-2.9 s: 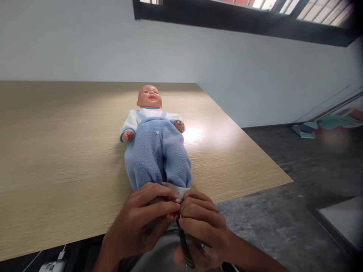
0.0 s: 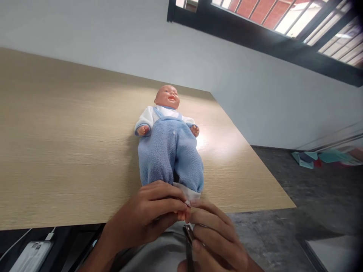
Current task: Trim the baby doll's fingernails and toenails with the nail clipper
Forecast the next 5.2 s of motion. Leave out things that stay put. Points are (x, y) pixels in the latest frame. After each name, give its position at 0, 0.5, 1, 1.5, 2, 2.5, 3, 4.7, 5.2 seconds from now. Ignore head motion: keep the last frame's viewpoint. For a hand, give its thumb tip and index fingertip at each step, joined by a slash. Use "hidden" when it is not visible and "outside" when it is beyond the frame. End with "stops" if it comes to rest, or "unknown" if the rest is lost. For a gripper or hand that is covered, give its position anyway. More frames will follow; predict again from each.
metal nail clipper: (182, 239) (180, 239) (174, 239) (163, 260) (191, 213) (187, 210) (174, 204) (158, 137) (160, 125)
baby doll in blue overalls: (169, 141) (166, 140) (164, 141) (164, 141) (164, 142) (163, 142) (164, 142) (172, 157) (171, 156)
left hand: (182, 214)/(189, 213) (183, 214)/(188, 214) (180, 213)/(187, 213) (181, 213)/(186, 213) (174, 209)/(185, 206) (175, 211)/(185, 212) (173, 212)/(176, 220) unknown

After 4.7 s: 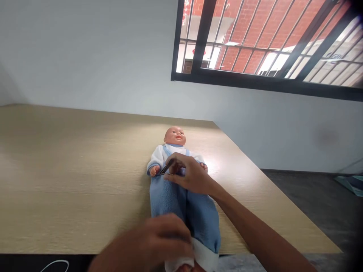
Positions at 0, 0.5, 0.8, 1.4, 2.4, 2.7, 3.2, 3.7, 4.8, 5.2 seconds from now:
metal nail clipper: (166, 168) (168, 158) (170, 159) (163, 164) (164, 159) (167, 157) (163, 163) (162, 165) (163, 166) (165, 168)
right hand: (164, 176)/(167, 168) (166, 162)/(168, 159) (166, 166)/(170, 160) (166, 167)/(163, 162) (163, 165)/(161, 159) (164, 165)/(164, 155) (165, 168)/(161, 163) (165, 168)/(160, 167) (166, 170)/(160, 165) (166, 169)/(159, 168)

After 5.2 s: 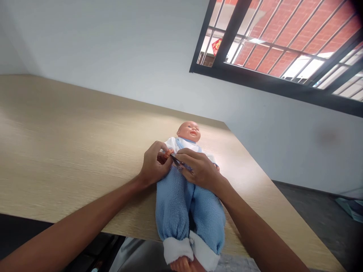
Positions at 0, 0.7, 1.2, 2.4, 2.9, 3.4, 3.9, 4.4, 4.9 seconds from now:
metal nail clipper: (179, 162) (178, 160) (189, 150) (177, 160) (175, 164) (174, 164) (174, 163) (176, 167) (181, 160)
right hand: (180, 164)/(173, 162) (179, 162)/(175, 159) (182, 156)/(185, 149) (176, 166)/(172, 157) (178, 164)/(169, 160) (175, 167)/(170, 161) (176, 167)/(169, 161) (178, 165)/(169, 162) (178, 163)/(176, 157)

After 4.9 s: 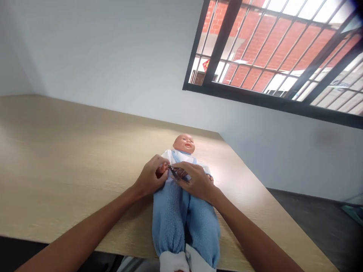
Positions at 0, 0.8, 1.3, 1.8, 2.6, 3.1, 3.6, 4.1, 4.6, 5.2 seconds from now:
metal nail clipper: (176, 172) (233, 179) (232, 185) (224, 189) (226, 184) (213, 187) (213, 185) (213, 183) (224, 184) (223, 182)
left hand: (166, 171)/(169, 165) (195, 178)/(196, 178) (212, 183)/(218, 184) (215, 181)/(221, 182) (215, 182)/(220, 181) (211, 180)/(219, 180) (206, 181)/(219, 181) (206, 182)/(218, 182) (214, 178)/(221, 180) (215, 178)/(222, 180)
right hand: (174, 175)/(171, 169) (228, 177)/(232, 177) (223, 188)/(229, 182) (213, 192)/(221, 186) (218, 183)/(221, 183) (207, 187)/(212, 189) (208, 182)/(213, 190) (209, 181)/(213, 185) (213, 187)/(220, 183) (214, 183)/(218, 182)

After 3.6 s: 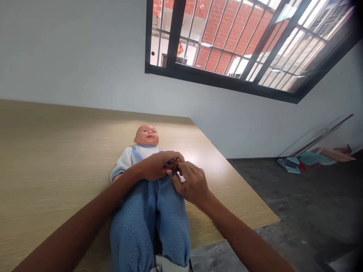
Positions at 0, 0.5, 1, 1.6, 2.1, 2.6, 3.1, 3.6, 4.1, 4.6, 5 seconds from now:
metal nail clipper: (177, 171) (176, 169) (186, 167) (186, 166) (186, 161) (192, 156) (183, 164) (184, 162) (189, 157) (185, 162) (183, 163)
left hand: (172, 168)/(184, 165) (172, 168)/(184, 166) (179, 163)/(186, 163) (179, 163)/(187, 163) (179, 163)/(186, 164) (180, 161)/(181, 167) (178, 161)/(184, 165) (177, 163)/(183, 165) (176, 164)/(178, 164) stops
right hand: (172, 169)/(177, 176) (172, 167)/(176, 171) (177, 173)/(183, 168) (178, 168)/(181, 167) (175, 163)/(183, 164) (184, 157)/(188, 157) (175, 166)/(180, 164) (176, 164)/(180, 163) (185, 154)/(188, 159) (178, 168)/(183, 163) (176, 171)/(179, 164)

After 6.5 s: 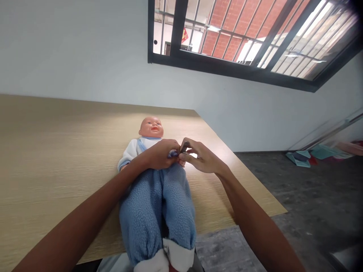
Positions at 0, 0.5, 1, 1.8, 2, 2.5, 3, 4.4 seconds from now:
metal nail clipper: (184, 149) (196, 141) (198, 140) (208, 231) (184, 225) (172, 231) (163, 237) (174, 215)
baby doll in blue overalls: (154, 175) (155, 176) (155, 176) (151, 155) (151, 155) (150, 154) (149, 154) (146, 153)
left hand: (179, 157)/(183, 161) (180, 161)/(182, 163) outside (160, 209)/(166, 195) (159, 206)/(164, 192) (161, 208)/(164, 194) (161, 209)/(165, 194) (161, 207)/(166, 192)
right hand: (179, 155)/(184, 155) (193, 140)/(194, 143) (193, 140)/(197, 143) (206, 256)/(211, 216) (176, 245)/(183, 218) (167, 245)/(164, 226) (155, 241)/(156, 230) (164, 226)/(165, 213)

